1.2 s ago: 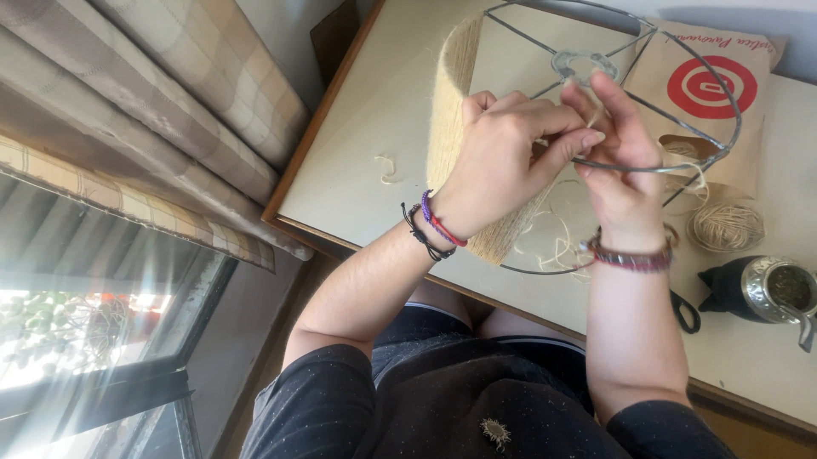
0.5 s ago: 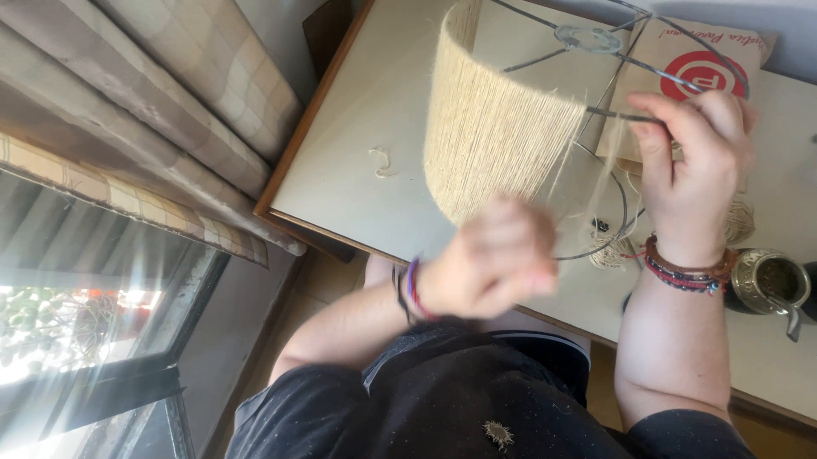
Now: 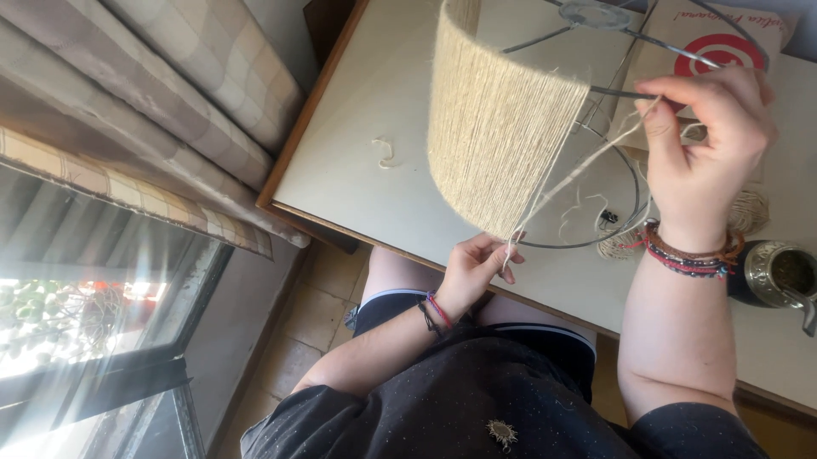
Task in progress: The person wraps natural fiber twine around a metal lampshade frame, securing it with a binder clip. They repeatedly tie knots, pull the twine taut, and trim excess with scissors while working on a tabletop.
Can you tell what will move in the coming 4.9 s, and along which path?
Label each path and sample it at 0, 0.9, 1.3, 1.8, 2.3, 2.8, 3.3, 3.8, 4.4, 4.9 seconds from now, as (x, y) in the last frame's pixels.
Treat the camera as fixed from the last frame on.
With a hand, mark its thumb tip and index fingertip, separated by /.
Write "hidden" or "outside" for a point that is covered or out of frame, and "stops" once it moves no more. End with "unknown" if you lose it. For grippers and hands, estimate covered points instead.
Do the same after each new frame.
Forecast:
wire lampshade frame partly wrapped in twine: (581, 102) (577, 90) (581, 95) (581, 105) (598, 104) (594, 107) (592, 95) (592, 105) (597, 113) (599, 107)
working strand of twine: (581, 168) (533, 276) (521, 237) (512, 229) (514, 231) (525, 231) (553, 199) (598, 147) (628, 108) (644, 104)
left hand: (510, 247)/(512, 253) (519, 223)/(526, 229) (522, 225)/(526, 235) (525, 213)/(525, 219) (522, 218)/(515, 225) (527, 216)/(525, 206) (548, 219)/(529, 224) (604, 133)/(591, 141) (615, 133)/(607, 139) (612, 130)/(604, 136)
right hand: (651, 89)/(645, 85) (559, 284)/(550, 283) (525, 236)/(528, 201) (526, 232)/(521, 215) (536, 224)/(542, 212) (533, 227)/(535, 225) (533, 238)/(536, 230) (587, 148)/(588, 134) (619, 102)/(630, 51) (643, 165)/(649, 131)

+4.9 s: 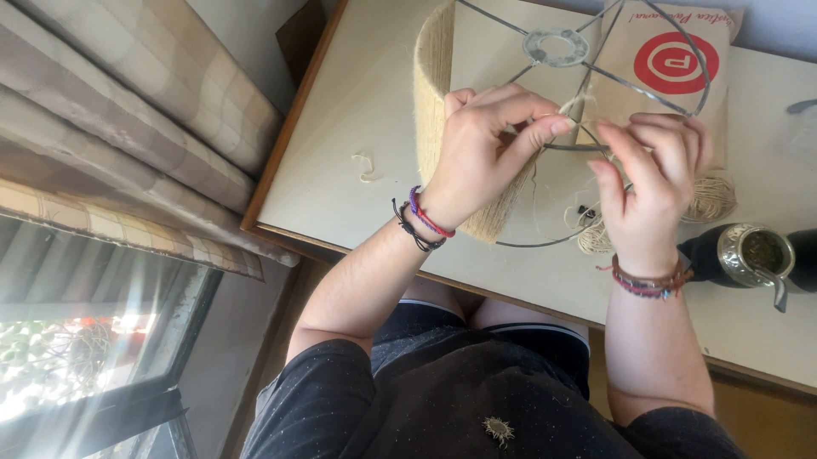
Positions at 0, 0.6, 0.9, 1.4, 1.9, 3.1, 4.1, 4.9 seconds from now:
wire lampshade frame partly wrapped in twine: (555, 108) (543, 114) (543, 114) (526, 113) (532, 115) (515, 110) (503, 124) (499, 121)
small ball of twine: (592, 236) (592, 236) (592, 236) (592, 236) (592, 236) (594, 241) (513, 193) hidden
working strand of twine: (574, 105) (573, 172) (577, 168) (560, 150) (560, 150) (560, 150) (536, 203) (570, 195)
left hand: (567, 129)/(562, 136) (502, 238)/(565, 211) (507, 216)/(560, 209) (509, 221)/(574, 222) (512, 219)/(558, 203) (510, 224)/(534, 213) (476, 255)/(490, 250) (502, 205)/(525, 183)
right hand: (601, 160)/(605, 128) (612, 132)/(604, 124) (617, 130)/(608, 123) (629, 195)/(631, 187) (631, 183)/(643, 175) (573, 250)/(604, 228) (542, 231)/(534, 215) (518, 215)/(517, 193)

